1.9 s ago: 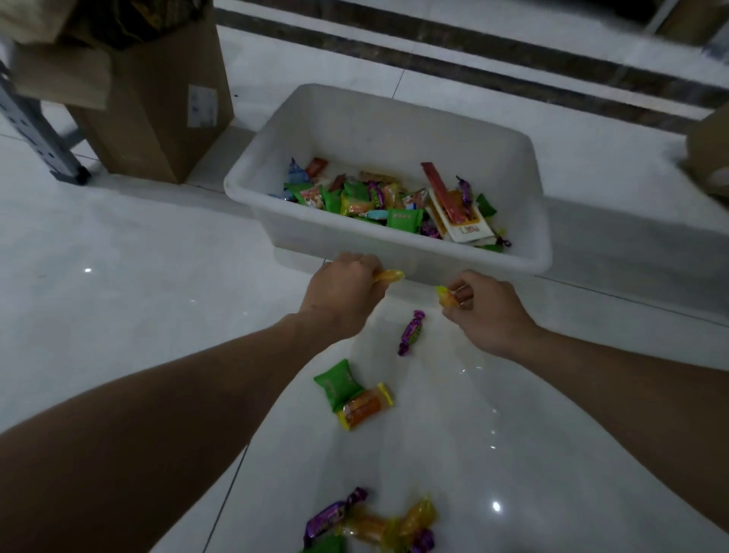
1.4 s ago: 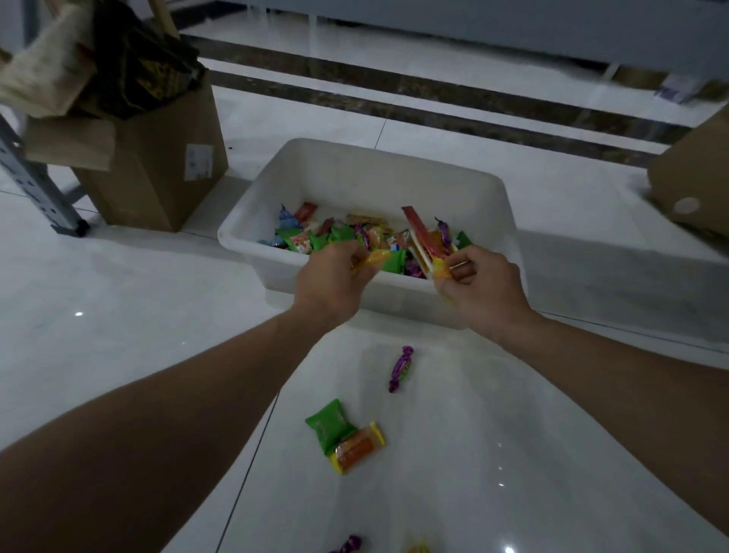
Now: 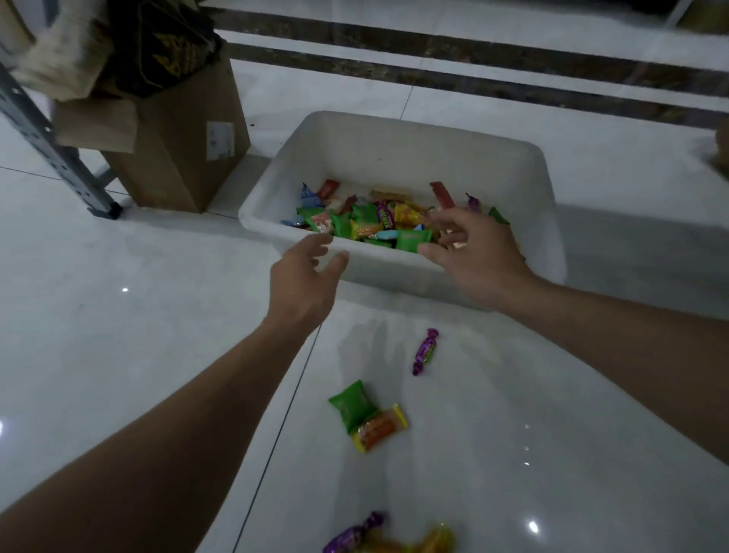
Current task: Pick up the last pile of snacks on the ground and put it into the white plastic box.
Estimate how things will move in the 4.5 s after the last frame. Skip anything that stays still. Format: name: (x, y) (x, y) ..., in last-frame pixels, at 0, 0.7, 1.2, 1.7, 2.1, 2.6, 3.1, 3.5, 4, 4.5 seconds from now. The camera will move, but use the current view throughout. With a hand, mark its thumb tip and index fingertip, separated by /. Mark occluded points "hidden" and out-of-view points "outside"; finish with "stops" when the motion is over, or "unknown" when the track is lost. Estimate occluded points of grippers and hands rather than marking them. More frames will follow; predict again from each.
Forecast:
purple twist-wrapped candy: (425, 351) (425, 351) (424, 356) (418, 363) (413, 360) (407, 347) (405, 279) (451, 197) (448, 163) hidden
green packet and orange candy bunch: (367, 417) (371, 418) (367, 395) (358, 379) (346, 367) (343, 356) (346, 302) (367, 198) hidden hidden
left hand: (344, 247)/(330, 234) (387, 451)/(374, 382) (375, 415)/(365, 382) (352, 397)/(357, 356) (345, 379)/(342, 354) (348, 366)/(339, 351) (355, 313)/(341, 292) (380, 210)/(362, 197) (394, 172)/(376, 168) (374, 175)/(358, 165)
right hand: (418, 241)/(428, 211) (426, 331)/(432, 298) (422, 366)/(416, 330) (416, 362)/(411, 360) (429, 355)/(414, 352) (416, 359)/(413, 349) (399, 283)/(396, 260) (440, 195)/(449, 176) (442, 159)/(446, 148) (414, 168)/(418, 146)

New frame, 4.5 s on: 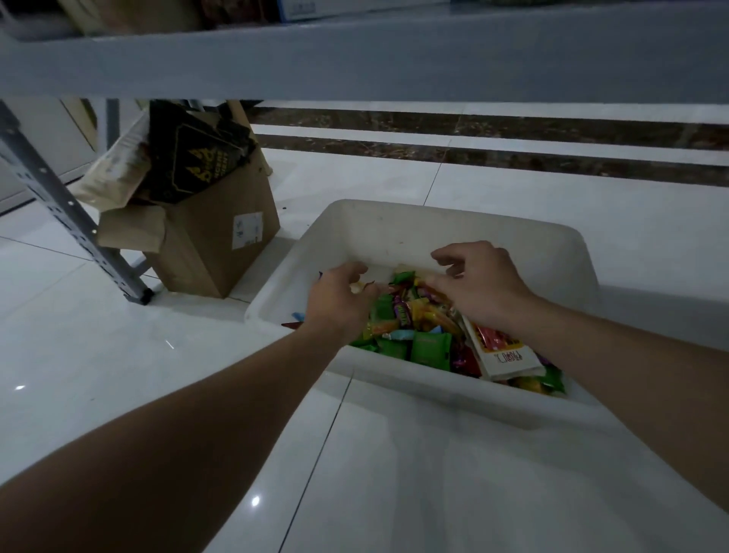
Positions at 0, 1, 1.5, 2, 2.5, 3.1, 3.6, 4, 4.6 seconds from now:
orange candy in yellow wrapper: outside outside outside outside outside outside outside (376, 456) (412, 314)
yellow and purple candy bunch: outside outside outside outside outside outside outside (469, 473) (509, 311)
left hand: (383, 279)/(368, 265) outside outside outside outside outside outside (391, 477)/(377, 441) (421, 326)/(403, 310)
right hand: (427, 273)/(432, 247) outside outside outside outside outside outside (435, 488)/(475, 476) (496, 324)/(526, 315)

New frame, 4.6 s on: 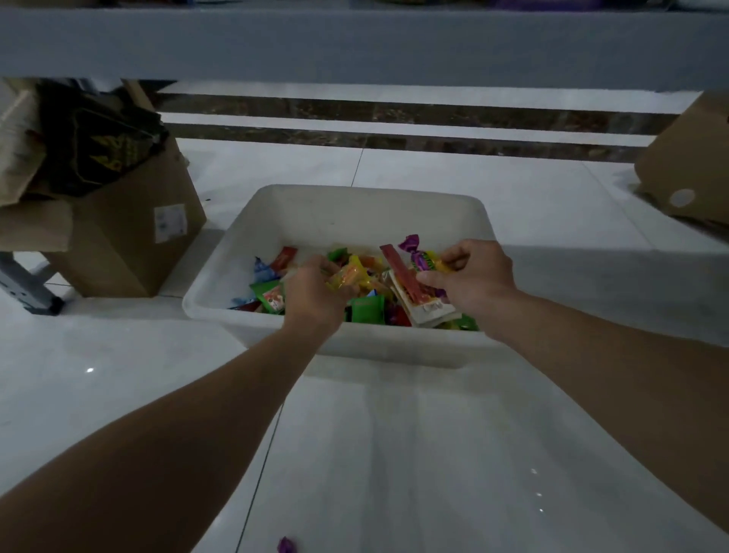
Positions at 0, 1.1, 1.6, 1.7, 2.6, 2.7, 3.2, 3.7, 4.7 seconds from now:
purple twist-wrapped candy: (286, 546) (286, 546) (286, 546) outside (315, 543) (320, 541) (343, 498) (355, 390) (413, 235)
yellow and purple candy bunch: (425, 261) (415, 277) stops
green square snack packet: outside outside outside outside outside outside outside (310, 441) (360, 262)
left hand: (357, 285)/(340, 273) (285, 392)/(255, 362) outside/(211, 523) outside/(197, 545) outside outside outside (323, 450)/(299, 429) (372, 260)/(359, 248)
right hand: (416, 273)/(438, 262) (315, 391)/(318, 344) outside/(269, 535) outside outside/(317, 550) outside/(323, 551) (346, 524)/(346, 511) (356, 411)/(357, 402) (414, 236)/(416, 231)

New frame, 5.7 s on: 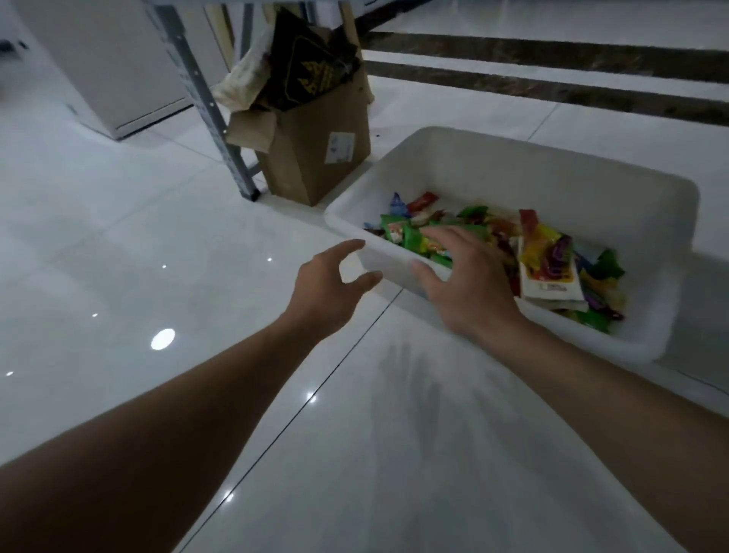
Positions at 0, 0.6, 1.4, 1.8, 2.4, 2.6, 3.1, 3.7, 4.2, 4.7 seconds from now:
long red sachet: outside outside outside outside (390, 388) (485, 268) (534, 214) (515, 221) hidden hidden
left hand: (380, 268)/(362, 236) (253, 402)/(242, 364) (263, 471)/(256, 422) (273, 459)/(265, 410) (338, 354)/(319, 309) (377, 286)/(356, 246) (442, 226)/(423, 191) (424, 241)/(418, 211) (423, 262)/(411, 243) (440, 225)/(429, 210)
right hand: (413, 257)/(420, 225) (302, 456)/(322, 400) outside outside/(324, 541) (383, 374)/(389, 362) (474, 249)/(487, 244) (523, 195)/(537, 185) (490, 227)/(501, 211) (514, 315)/(518, 301) (537, 259)/(551, 272)

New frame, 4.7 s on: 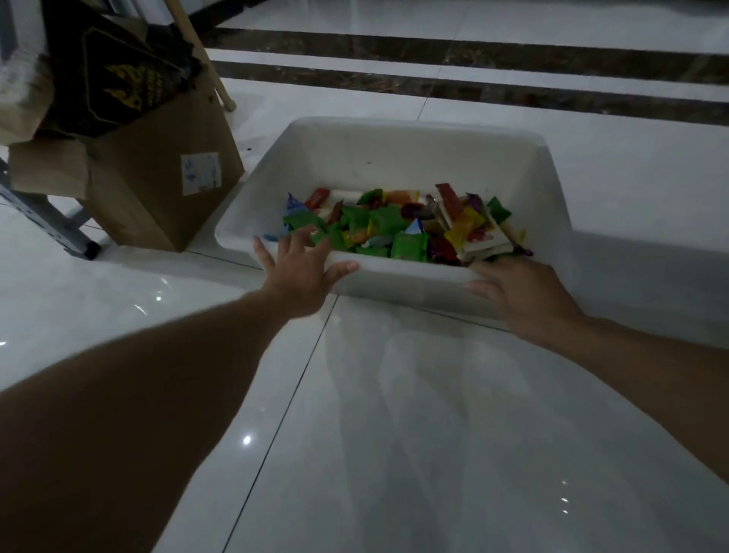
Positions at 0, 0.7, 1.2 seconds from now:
right hand: (467, 282)/(482, 293) (455, 285)/(470, 292) (454, 283)/(463, 282)

